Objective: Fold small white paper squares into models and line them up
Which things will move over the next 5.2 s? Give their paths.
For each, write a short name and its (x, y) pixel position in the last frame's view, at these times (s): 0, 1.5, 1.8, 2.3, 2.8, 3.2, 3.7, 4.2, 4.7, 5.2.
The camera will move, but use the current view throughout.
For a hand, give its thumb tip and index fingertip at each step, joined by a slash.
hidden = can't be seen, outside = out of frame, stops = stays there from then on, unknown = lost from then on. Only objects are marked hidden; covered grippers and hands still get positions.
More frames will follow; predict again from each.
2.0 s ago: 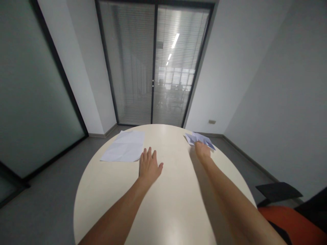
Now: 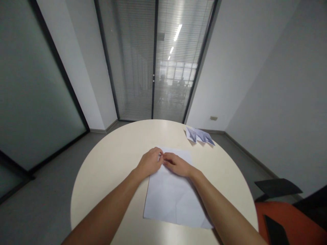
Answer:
white paper sheet: (174, 184) (167, 181) (169, 181) (167, 176) (163, 168) (166, 162) (162, 157) (163, 153) (160, 150) (160, 150)
left hand: (162, 157)/(164, 156) (158, 157)/(157, 150) (160, 158)/(161, 151) (165, 162)/(165, 153) (156, 155)/(158, 149) (163, 161)/(162, 153) (156, 155)/(155, 148) (162, 160)/(162, 152) (158, 156)/(158, 149) (159, 157)/(157, 149)
right hand: (164, 162)/(158, 162) (174, 154)/(175, 148) (164, 159)/(165, 151) (173, 153)/(175, 146) (161, 161)/(163, 152) (170, 154)/(171, 147) (163, 161)/(164, 151) (167, 156)/(167, 149) (163, 160)/(164, 151) (170, 161)/(173, 150)

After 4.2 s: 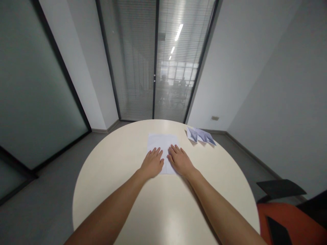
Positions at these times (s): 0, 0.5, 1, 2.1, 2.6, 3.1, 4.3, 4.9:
white paper sheet: (163, 152) (160, 150) (161, 150) (162, 146) (167, 143) (169, 144) (169, 146) (168, 151)
left hand: (163, 160)/(163, 152) (158, 156)/(159, 148) (159, 156)/(157, 148) (163, 159)/(162, 156) (156, 148)/(155, 147) (154, 143)/(153, 145) (153, 149)/(153, 149) (152, 152)/(150, 144)
right hand: (168, 156)/(168, 149) (163, 160)/(165, 151) (171, 160)/(174, 150) (180, 158)/(176, 156) (185, 147)/(187, 153) (184, 148)/(183, 144) (184, 149)/(186, 152) (183, 151)/(183, 146)

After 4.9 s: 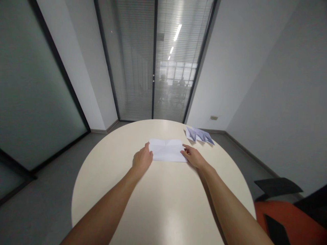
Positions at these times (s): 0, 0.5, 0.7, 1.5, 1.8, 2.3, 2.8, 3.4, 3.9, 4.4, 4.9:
white paper sheet: (167, 150) (167, 154) (167, 156) (166, 160) (164, 159) (165, 159) (166, 160) stops
left hand: (150, 152)/(148, 144) (160, 158)/(159, 149) (163, 163)/(161, 152) (164, 163)/(161, 151) (161, 160)/(159, 151) (159, 158)/(160, 148) (163, 161)/(160, 151) (160, 157)/(157, 148) (166, 164)/(164, 152) (166, 162)/(162, 152) (161, 159)/(159, 150)
right hand: (182, 151)/(181, 146) (182, 153)/(180, 149) (179, 151)/(178, 146) (175, 154)/(178, 147) (163, 161)/(162, 152) (168, 158)/(170, 150) (172, 155)/(175, 148) (173, 156)/(176, 148) (165, 156)/(164, 147) (171, 157)/(173, 148) (166, 160)/(167, 151)

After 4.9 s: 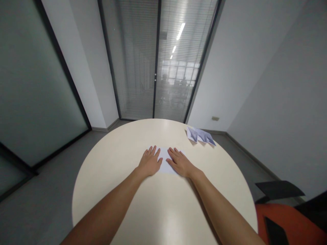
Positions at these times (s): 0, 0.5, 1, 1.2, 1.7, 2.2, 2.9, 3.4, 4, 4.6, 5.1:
white paper sheet: (165, 161) (165, 160) (166, 159) (164, 157) (163, 157) (164, 156) (164, 157) (162, 154) (163, 152) stops
left hand: (162, 158)/(159, 149) (165, 160)/(163, 151) (163, 159)/(161, 150) (162, 158)/(160, 150) (164, 160)/(162, 151) (164, 160)/(162, 151) (163, 160)/(162, 151) (162, 158)/(163, 151) (166, 167)/(166, 163) (165, 161)/(165, 162) (163, 158)/(164, 159)
right hand: (166, 160)/(167, 150) (168, 159)/(169, 150) (170, 157)/(170, 149) (169, 159)/(169, 150) (172, 158)/(173, 149) (169, 158)/(171, 149) (174, 159)/(174, 148) (171, 170)/(167, 158) (173, 170)/(172, 165) (174, 157)/(177, 163) (175, 152)/(175, 155)

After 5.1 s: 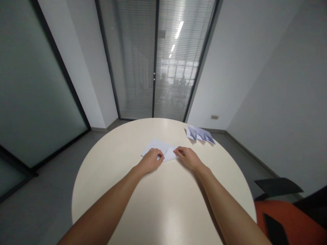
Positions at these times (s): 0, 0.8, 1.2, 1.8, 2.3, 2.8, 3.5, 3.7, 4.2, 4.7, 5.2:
white paper sheet: (163, 150) (163, 150) (166, 153) (166, 154) stops
left hand: (163, 157)/(164, 158) (165, 161)/(168, 157) (168, 165)/(169, 160) (166, 166)/(169, 159) (161, 161)/(168, 157) (162, 161)/(168, 157) (163, 164)/(169, 160) (163, 163)/(168, 157) (162, 160)/(165, 155) (162, 160)/(165, 154) (166, 178)/(167, 159)
right hand: (175, 151)/(175, 154) (168, 156)/(164, 152) (174, 155)/(174, 147) (177, 153)/(176, 147) (167, 167)/(169, 149) (176, 152)/(177, 146) (180, 150)/(180, 146) (176, 154)/(176, 146) (170, 164)/(170, 150) (169, 163)/(173, 148) (173, 157)/(175, 147)

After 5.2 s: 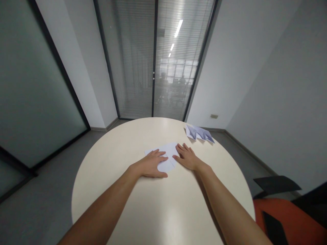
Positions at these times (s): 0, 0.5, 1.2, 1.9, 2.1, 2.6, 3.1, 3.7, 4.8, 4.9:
left hand: (166, 177)/(168, 159) (167, 170)/(167, 161) (165, 162)/(162, 162) (163, 158)/(161, 160) (163, 156)/(161, 157) (160, 153)/(162, 148) (160, 156)/(163, 150) (164, 159)/(165, 154) (161, 157)/(157, 148) (161, 157)/(158, 149)
right hand: (174, 157)/(175, 147) (171, 160)/(169, 151) (173, 158)/(172, 150) (172, 159)/(171, 159) (170, 162)/(170, 162) (171, 160)/(170, 162) (170, 162)/(167, 152) (168, 162)/(165, 153) (167, 167)/(165, 152) (167, 167)/(165, 152)

